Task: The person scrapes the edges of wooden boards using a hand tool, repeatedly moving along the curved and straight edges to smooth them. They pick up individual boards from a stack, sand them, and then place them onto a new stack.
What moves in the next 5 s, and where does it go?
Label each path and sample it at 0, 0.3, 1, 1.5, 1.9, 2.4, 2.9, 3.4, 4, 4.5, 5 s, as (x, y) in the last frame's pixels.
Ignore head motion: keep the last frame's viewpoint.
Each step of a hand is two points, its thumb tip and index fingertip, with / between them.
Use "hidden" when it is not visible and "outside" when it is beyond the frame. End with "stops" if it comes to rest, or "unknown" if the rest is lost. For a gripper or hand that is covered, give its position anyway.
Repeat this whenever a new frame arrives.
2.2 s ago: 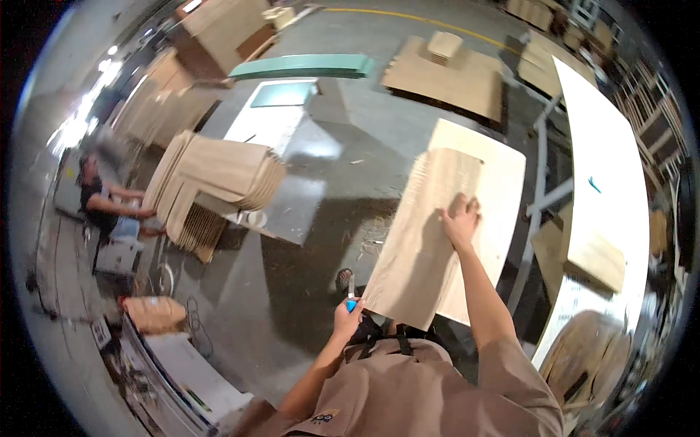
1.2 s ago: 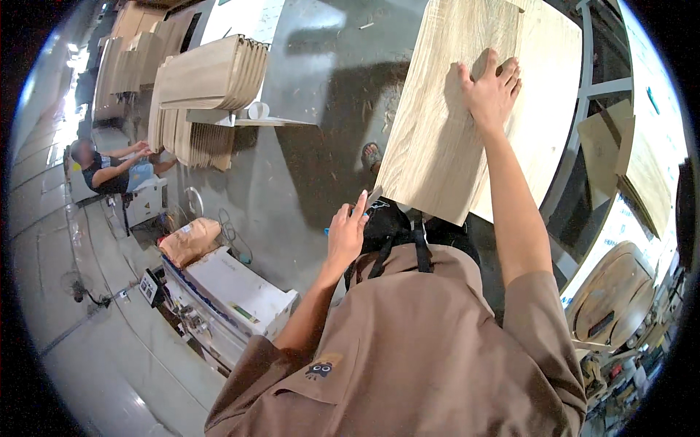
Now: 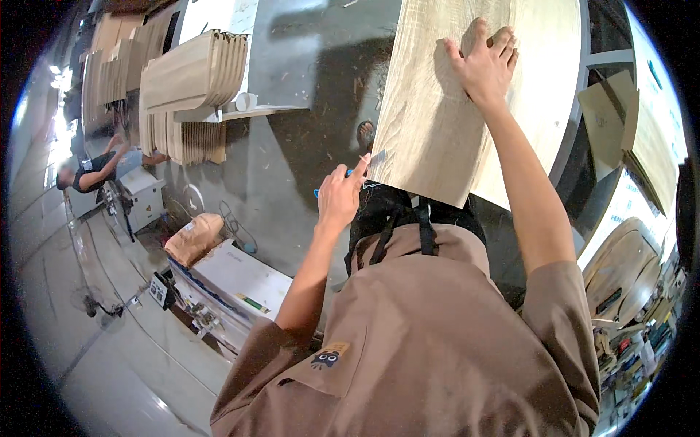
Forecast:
wood-grain board with rounded corner: (440, 76) (442, 72) (446, 62) (449, 52) (450, 69) (446, 82) (469, 138) (485, 143) (479, 132) (482, 133) (476, 129)
blue utility knife: (350, 174) (351, 144) (371, 26) outside outside outside (358, 98) (359, 117) (350, 113) (353, 59) (349, 101)
left hand: (360, 178)/(366, 156) (364, 146)/(368, 126) (385, 29)/(392, 16) outside outside outside (374, 94)/(371, 75) (371, 115)/(365, 94) (362, 114)/(362, 91) (360, 69)/(375, 50) (358, 110)/(368, 90)

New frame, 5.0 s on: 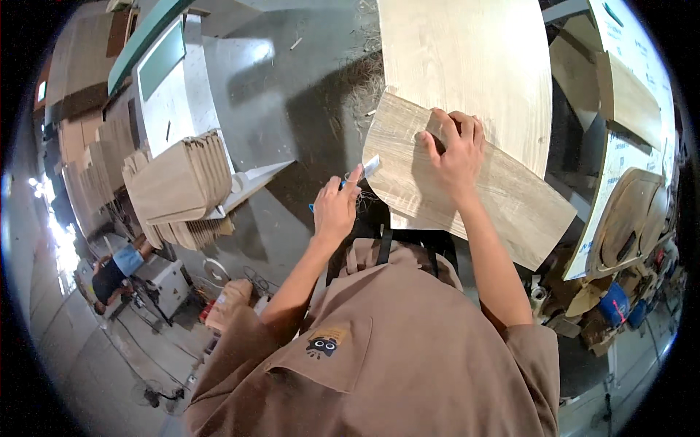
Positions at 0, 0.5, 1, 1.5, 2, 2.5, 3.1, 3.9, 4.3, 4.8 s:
blue utility knife: (345, 184) (342, 161) (344, 136) (344, 137) (346, 140) (345, 132) (346, 76) (352, 134) (335, 176) (328, 161)
left hand: (355, 189)/(358, 166) (356, 165)/(361, 141) (357, 141)/(367, 118) (357, 142)/(363, 117) (358, 145)/(364, 123) (359, 137)/(367, 115) (359, 82)/(364, 61) (371, 135)/(365, 128) (349, 171)/(341, 161) (347, 162)/(334, 139)
right hand: (425, 133)/(437, 113) (424, 133)/(438, 112) (422, 134)/(437, 112) (423, 135)/(437, 113) (423, 135)/(437, 114) (422, 134)/(437, 113) (423, 134)/(438, 114) (427, 134)/(439, 113) (395, 150)/(399, 125) (389, 155)/(388, 129)

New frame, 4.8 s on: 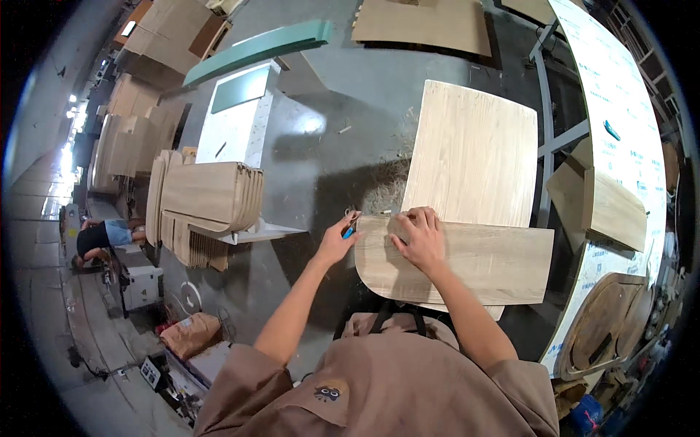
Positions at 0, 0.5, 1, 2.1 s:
blue utility knife: (349, 229) (339, 220) (336, 220) (364, 227)
left hand: (363, 235)/(359, 215) (348, 218)/(342, 216) (347, 224)/(349, 216) (375, 230)/(371, 222)

